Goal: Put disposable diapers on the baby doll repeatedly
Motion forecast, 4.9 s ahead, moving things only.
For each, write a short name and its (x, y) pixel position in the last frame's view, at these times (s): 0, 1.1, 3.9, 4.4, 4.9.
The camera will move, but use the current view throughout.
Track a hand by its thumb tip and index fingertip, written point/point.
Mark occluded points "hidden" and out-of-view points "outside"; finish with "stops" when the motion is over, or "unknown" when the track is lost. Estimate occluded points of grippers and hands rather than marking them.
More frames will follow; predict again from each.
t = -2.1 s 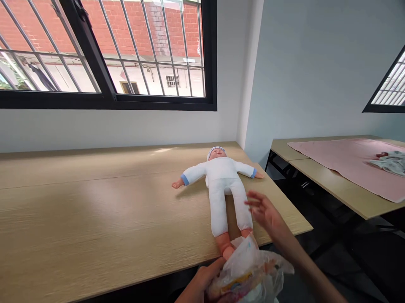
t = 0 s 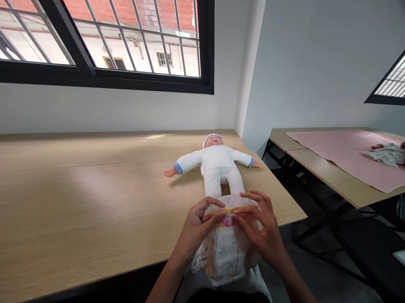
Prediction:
baby doll in white suit: (220, 167) (220, 167) (206, 169) (198, 173) (203, 155)
white disposable diaper: (228, 240) (229, 245) hidden (302, 180) (258, 197)
left hand: (228, 212)/(221, 210) (231, 221)/(234, 203) (211, 225)/(231, 228) (203, 204)/(225, 215) (189, 155)/(223, 153)
right hand: (237, 217)/(235, 215) (235, 222)/(236, 224) unknown

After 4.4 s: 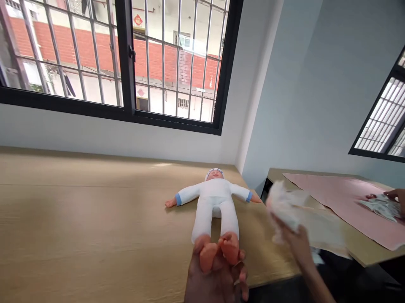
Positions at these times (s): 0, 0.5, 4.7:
baby doll in white suit: (216, 200) (220, 186) (224, 199)
white disposable diaper: (301, 219) (259, 238) (227, 235)
left hand: (211, 232)/(232, 244) (211, 185)/(235, 186) unknown
right hand: (269, 224)/(263, 219) (259, 273)/(235, 255) (238, 250)/(227, 241)

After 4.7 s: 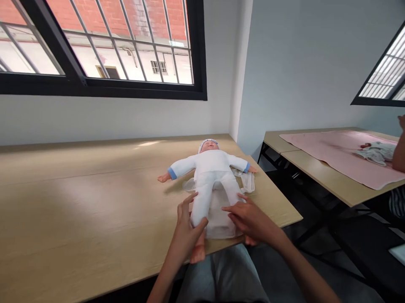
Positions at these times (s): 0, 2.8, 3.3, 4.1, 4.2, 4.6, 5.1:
white disposable diaper: (220, 206) (214, 172) (215, 175) stops
right hand: (232, 218)/(221, 212) (240, 151)/(236, 157) (228, 162)/(229, 157) (234, 164)/(232, 157) (235, 162)/(234, 156) (237, 156)/(237, 155) (231, 163)/(230, 157)

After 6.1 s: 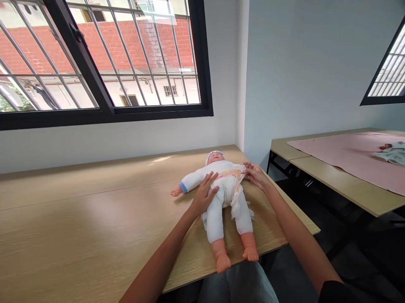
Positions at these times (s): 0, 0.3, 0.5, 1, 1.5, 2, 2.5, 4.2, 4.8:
right hand: (242, 171)/(244, 164) (243, 171)/(245, 164) (244, 171)/(245, 164) (245, 168)/(246, 162) (243, 170)/(243, 162) (242, 173)/(243, 162) (241, 171)/(243, 164) (248, 187)/(250, 189) (249, 173)/(249, 175)

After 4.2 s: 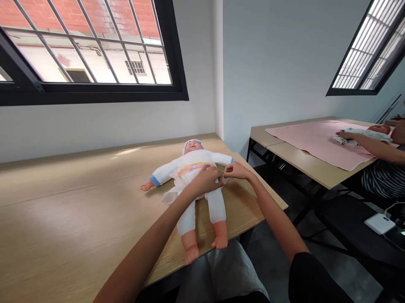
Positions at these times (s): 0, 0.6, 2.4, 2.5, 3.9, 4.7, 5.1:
left hand: (225, 181)/(220, 183) (216, 172)/(219, 172) (234, 189)/(229, 176) (233, 194)/(230, 181) (220, 179)/(216, 167) (173, 210)/(168, 210) (169, 214)/(165, 212)
right hand: (226, 176)/(228, 178) (226, 162)/(227, 164) (223, 162)/(227, 159) (220, 159)/(223, 156) (226, 149)/(227, 152) (226, 148)/(227, 152) (223, 149)/(223, 152)

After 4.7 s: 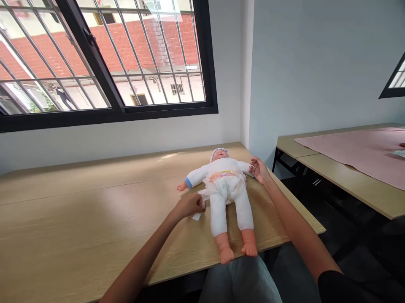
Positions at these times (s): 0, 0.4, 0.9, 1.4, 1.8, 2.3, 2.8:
left hand: (203, 210)/(199, 209) (200, 213)/(196, 210) (194, 183)/(187, 181) (227, 173)/(222, 171) (222, 167)/(220, 167) (228, 172)/(225, 171) (215, 171)/(219, 165)
right hand: (253, 156)/(253, 160) (250, 157)/(249, 160) (226, 172)/(227, 168) (219, 182)/(223, 170) (223, 176)/(225, 170) (234, 163)/(233, 165) (245, 163)/(246, 173)

